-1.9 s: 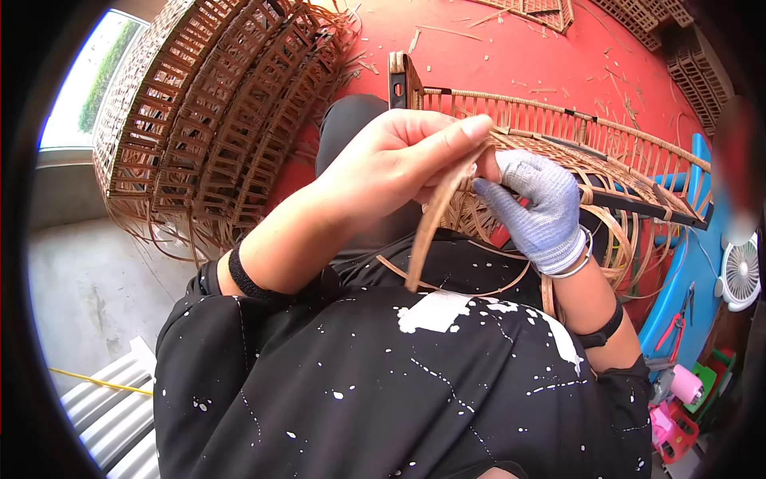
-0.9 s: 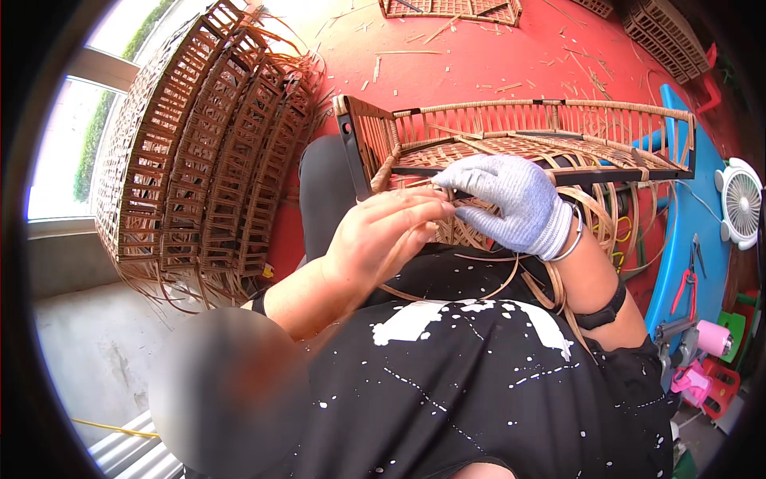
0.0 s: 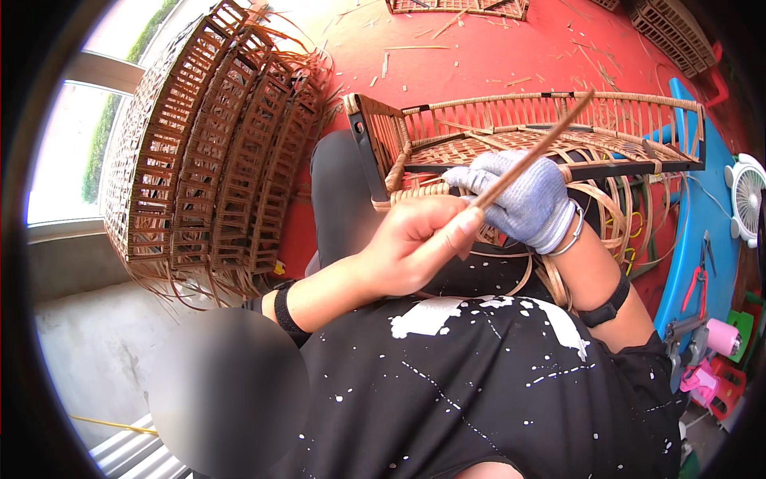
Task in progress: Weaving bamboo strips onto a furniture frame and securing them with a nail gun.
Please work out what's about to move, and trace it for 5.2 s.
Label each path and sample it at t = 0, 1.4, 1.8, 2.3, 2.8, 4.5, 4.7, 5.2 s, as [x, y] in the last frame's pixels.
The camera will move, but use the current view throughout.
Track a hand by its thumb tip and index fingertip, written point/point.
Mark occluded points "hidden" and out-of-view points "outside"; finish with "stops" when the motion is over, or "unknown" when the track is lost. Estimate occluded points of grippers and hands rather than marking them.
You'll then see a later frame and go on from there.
woven bamboo furniture frame: [527, 138] [581, 145] [571, 156] [521, 164] [510, 171] [529, 147] [533, 146] [524, 153]
bamboo strip: [529, 158] [498, 108] [499, 110] [498, 115] [500, 108] [526, 90] [530, 87] [498, 89]
grey pneumatic nail gun: [687, 338] [687, 338] [687, 338] [679, 363] [690, 355] [525, 239] [556, 231] [724, 235]
left hand: [471, 219]/[458, 250] [440, 152]/[428, 147] [448, 138]/[431, 140] [444, 160]/[439, 157] [453, 156]/[450, 151] [489, 144]/[486, 140] [491, 143]/[488, 138] [448, 148]/[443, 143]
right hand: [464, 203]/[457, 179] [484, 206]/[485, 175] [718, 337]/[724, 342] [701, 338]/[691, 340] [743, 334]/[733, 322] [634, 239]/[614, 226] [641, 229]/[627, 224] [726, 259]/[727, 234]

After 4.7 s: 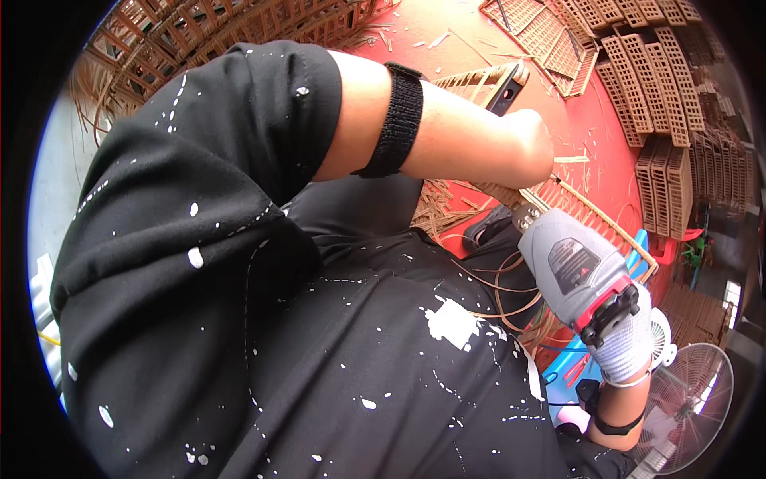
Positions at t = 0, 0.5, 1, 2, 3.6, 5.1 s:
woven bamboo furniture frame: [557, 201] [535, 194] [512, 184] [508, 187] [513, 173] [543, 201]
bamboo strip: [570, 159] [551, 143] [533, 140] [535, 135] [555, 188] [420, 155]
grey pneumatic nail gun: [574, 273] [640, 334] [560, 393] [565, 401] stops
red-handled scissors: [577, 369] [577, 369] [577, 369] [593, 353] [577, 177] [574, 219]
left hand: [509, 170]/[506, 164] [480, 149]/[476, 142] [468, 139]/[458, 132] [485, 140]/[456, 126] [491, 238]/[502, 231] [488, 205]/[500, 203]
right hand: [591, 301]/[582, 293] [624, 353]/[629, 339] [565, 403]/[560, 399] [595, 359]/[594, 362] [575, 211]/[569, 198] [536, 217]/[532, 189]

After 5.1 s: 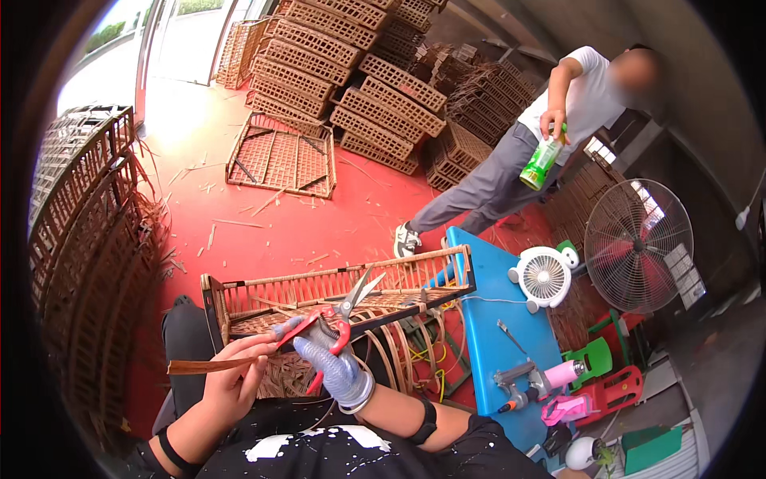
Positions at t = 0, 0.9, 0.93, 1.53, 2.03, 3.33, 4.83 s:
bamboo strip: [213, 364] [182, 350] [183, 355] [159, 353] [134, 341] [192, 390] [301, 254]
red-handled scissors: [337, 314] [262, 332] [262, 330] [234, 330] [208, 327] [233, 351] [332, 326]
green-labelled drink bottle: [543, 158] [543, 158] [543, 158] [512, 331] [550, 318] [556, 333] [556, 333]
left hand: [267, 361]/[274, 354] [261, 315]/[275, 314] [258, 314]/[273, 312] [227, 308]/[241, 305] [216, 324]/[213, 297] [224, 334]/[234, 321] [270, 342]/[267, 333]
right hand: [300, 343]/[288, 328] [283, 362]/[303, 320] [289, 362]/[309, 316] [509, 329]/[527, 338] [548, 312]/[554, 322] [352, 354]/[364, 303] [352, 336]/[345, 308]

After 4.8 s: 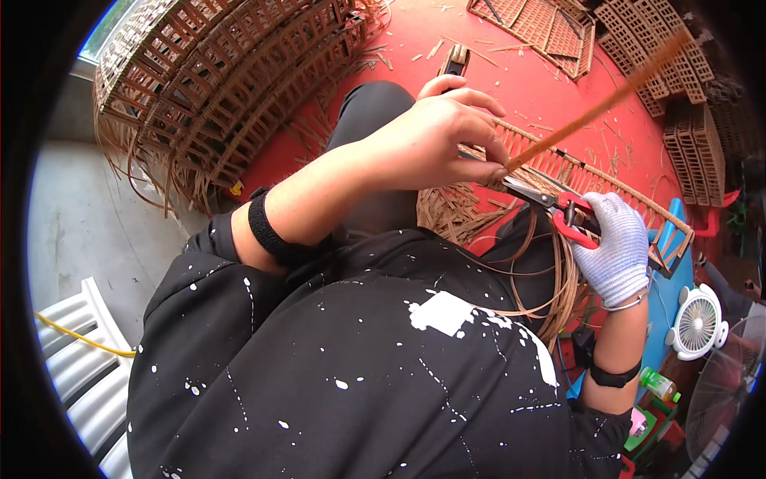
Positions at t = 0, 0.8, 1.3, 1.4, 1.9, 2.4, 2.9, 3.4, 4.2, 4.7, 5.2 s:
woven bamboo furniture frame: [551, 177] [542, 181] [542, 181] [542, 181] [556, 185] [555, 170] [559, 161] [553, 161] [554, 168] [541, 167] [526, 143]
bamboo strip: [598, 105] [459, 64] hidden hidden hidden hidden hidden hidden hidden hidden hidden
red-handled scissors: [558, 206] [626, 227] [649, 347] [649, 351] [633, 346] [633, 346] [633, 346] [633, 346] hidden hidden hidden
flat metal weaving tool: [646, 336] [646, 336] [646, 336] [646, 336] hidden hidden hidden [643, 333] [618, 164] [592, 181] [617, 149]
left hand: [493, 177]/[495, 165] [452, 126]/[459, 119] [326, 87]/[343, 107] [351, 97]/[367, 118] [438, 158]/[463, 140] [442, 116]/[462, 99] [439, 108]/[458, 90] [482, 130]/[481, 116] [483, 120]/[467, 115] [486, 113]/[459, 113] [495, 92]/[467, 91]
right hand: [571, 233]/[587, 198] [620, 241]/[639, 224] [639, 343]/[644, 359] [638, 347]/[645, 366] [643, 356]/[650, 363] [605, 438]/[594, 445] [644, 370]/[642, 372] [639, 347]/[642, 350] [632, 181]/[629, 181] [607, 186]/[607, 190] [625, 171]/[629, 163]

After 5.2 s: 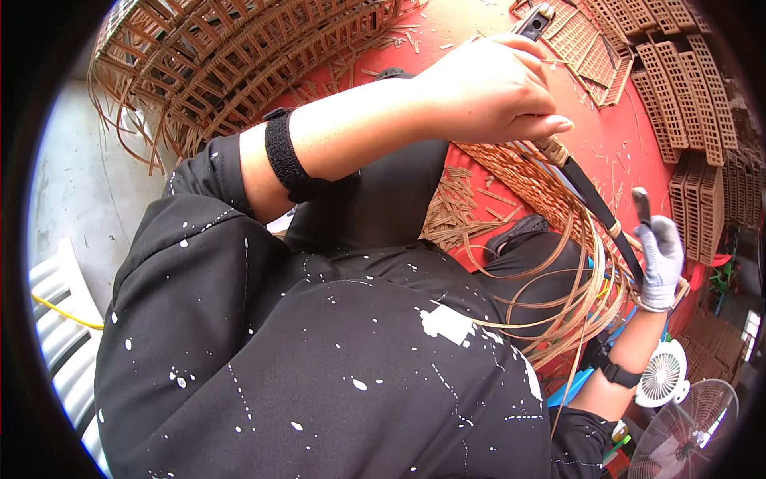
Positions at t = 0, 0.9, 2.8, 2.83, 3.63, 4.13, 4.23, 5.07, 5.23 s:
woven bamboo furniture frame: [563, 186] [551, 188] [575, 144] [576, 143] [582, 152] [568, 164] [569, 164] [577, 203] [576, 213]
flat metal weaving tool: [643, 210] [580, 273] [618, 133] [618, 132] [581, 128] [575, 129] [573, 130] [567, 196] [559, 216]
left hand: [559, 135]/[525, 119] [519, 263]/[523, 254] [561, 80]/[580, 50] [561, 81]/[579, 51] [545, 101]/[575, 77] [526, 100]/[561, 79] [527, 104]/[565, 86] [515, 178]/[552, 152] [502, 204]/[536, 173]
right hand: [643, 231]/[648, 224] [636, 311]/[640, 283] [622, 155]/[643, 163] [625, 153]/[645, 162] [597, 150]/[615, 125] [602, 156]/[612, 123] [600, 157]/[609, 123] [582, 210]/[595, 181] [569, 229]/[584, 205]

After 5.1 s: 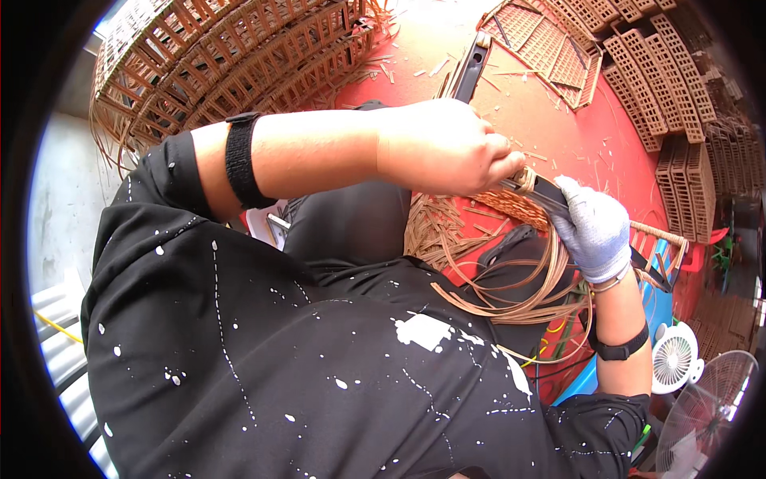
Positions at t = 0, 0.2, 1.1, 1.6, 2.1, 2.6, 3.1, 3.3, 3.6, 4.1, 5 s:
woven bamboo furniture frame: [539, 201] [538, 210] [543, 219] [547, 223] [539, 234] [559, 240] [541, 230] [542, 230] [539, 228] [555, 232] [542, 211]
flat metal weaving tool: [536, 198] [530, 218] [520, 229] [520, 229] [515, 243] [522, 222] [529, 226] [542, 237] [626, 201] [605, 200] [587, 210]
left hand: [479, 188]/[510, 158] [468, 213]/[498, 180] [470, 218]/[502, 191] [463, 230]/[476, 203] [479, 222]/[499, 173] [484, 218]/[488, 193] [474, 222]/[482, 196] [476, 225]/[486, 201] [476, 228]/[483, 203] [505, 236]/[504, 215] [484, 167]/[461, 168]
right hand: [552, 209]/[559, 178] [541, 228]/[550, 203] [540, 246]/[552, 219] [535, 256]/[542, 219] [513, 282]/[531, 249] [529, 272]/[536, 241] [552, 284]/[549, 246] [568, 275]/[559, 237] [649, 236]/[638, 216] [614, 235]/[613, 226] [593, 246]/[595, 237]

